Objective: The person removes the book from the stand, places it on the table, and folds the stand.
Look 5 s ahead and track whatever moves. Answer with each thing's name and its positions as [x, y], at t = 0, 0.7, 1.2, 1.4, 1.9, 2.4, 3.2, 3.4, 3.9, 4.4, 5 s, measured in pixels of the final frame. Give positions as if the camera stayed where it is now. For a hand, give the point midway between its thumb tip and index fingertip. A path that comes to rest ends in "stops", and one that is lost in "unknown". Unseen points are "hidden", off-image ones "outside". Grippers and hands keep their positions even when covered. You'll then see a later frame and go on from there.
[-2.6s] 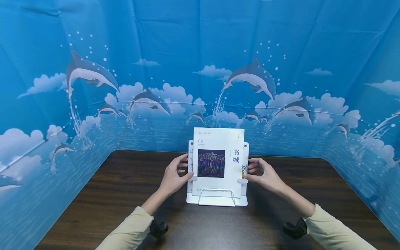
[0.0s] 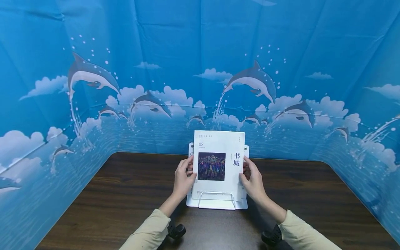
white book with dark cover picture: [218, 165] [218, 165] [219, 156] [219, 151] [223, 145] [236, 152] [268, 175] [274, 180] [287, 190] [288, 197] [286, 201]
left hand: [190, 164] [190, 163] [190, 154] [190, 149] [191, 145] [206, 152] [238, 171] [244, 176] [257, 185] [259, 195] [258, 201]
right hand: [238, 164] [238, 164] [239, 155] [240, 151] [243, 146] [258, 149] [287, 168] [293, 173] [304, 184] [304, 190] [301, 194]

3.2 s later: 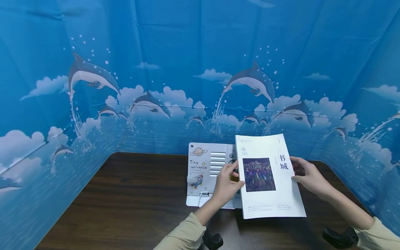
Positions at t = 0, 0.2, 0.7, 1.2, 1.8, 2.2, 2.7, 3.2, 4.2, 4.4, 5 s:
white book with dark cover picture: [267, 174] [273, 179] [286, 189] [287, 196] [285, 200] stops
left hand: [237, 171] [244, 176] [256, 185] [259, 194] [258, 200] [257, 201] [257, 201] [257, 206] [258, 198] [255, 196] [218, 177]
right hand: [285, 167] [291, 173] [302, 183] [303, 189] [300, 193] [300, 195] [300, 196] [300, 196] [296, 187] [290, 181] [268, 175]

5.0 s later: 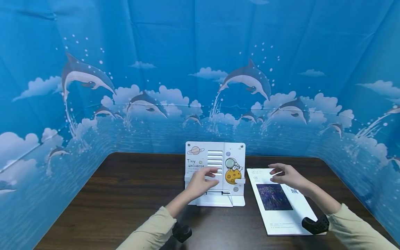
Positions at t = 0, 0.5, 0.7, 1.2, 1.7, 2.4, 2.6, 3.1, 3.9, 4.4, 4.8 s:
left hand: [215, 176] [182, 167] [175, 165] [175, 166] [182, 166] [182, 167] [181, 169] [179, 177] [183, 186] [183, 186] [177, 165]
right hand: [265, 173] [246, 170] [243, 167] [240, 168] [240, 169] [239, 168] [238, 168] [234, 165] [230, 160] [232, 159] [232, 173]

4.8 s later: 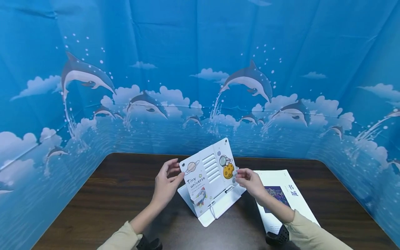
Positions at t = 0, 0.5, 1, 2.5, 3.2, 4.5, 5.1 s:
left hand: [177, 167] [180, 164] [180, 165] [184, 177] [197, 184] [182, 184] [188, 193]
right hand: [232, 175] [224, 198] [217, 198] [216, 194] [220, 189] [212, 176] [202, 182]

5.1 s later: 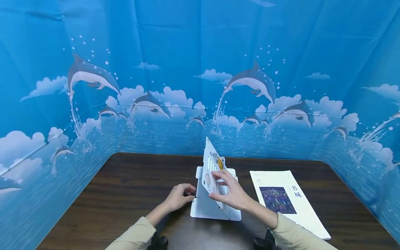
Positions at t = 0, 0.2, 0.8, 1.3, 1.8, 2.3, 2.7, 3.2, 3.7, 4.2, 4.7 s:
white folding book stand with space cartoons: [214, 183] [215, 183] [215, 183] [215, 183] [218, 183] [222, 184] [223, 185] [222, 184] [222, 184] [219, 182] [212, 180]
left hand: [190, 194] [192, 194] [195, 195] [195, 196] [195, 196] [195, 196] [196, 196] [196, 197] [196, 198] [192, 191] [190, 178]
right hand: [205, 183] [204, 183] [205, 184] [205, 184] [210, 184] [222, 183] [222, 183] [221, 182] [220, 183] [214, 183] [204, 188]

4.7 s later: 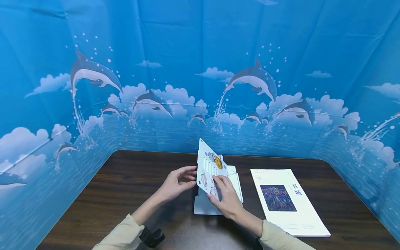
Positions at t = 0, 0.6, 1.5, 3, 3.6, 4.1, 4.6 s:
white folding book stand with space cartoons: [213, 178] [207, 181] [207, 183] stops
left hand: [191, 176] [182, 185] [174, 193] [173, 198] stops
right hand: [205, 185] [197, 190] [211, 200] [222, 192] [230, 195] stops

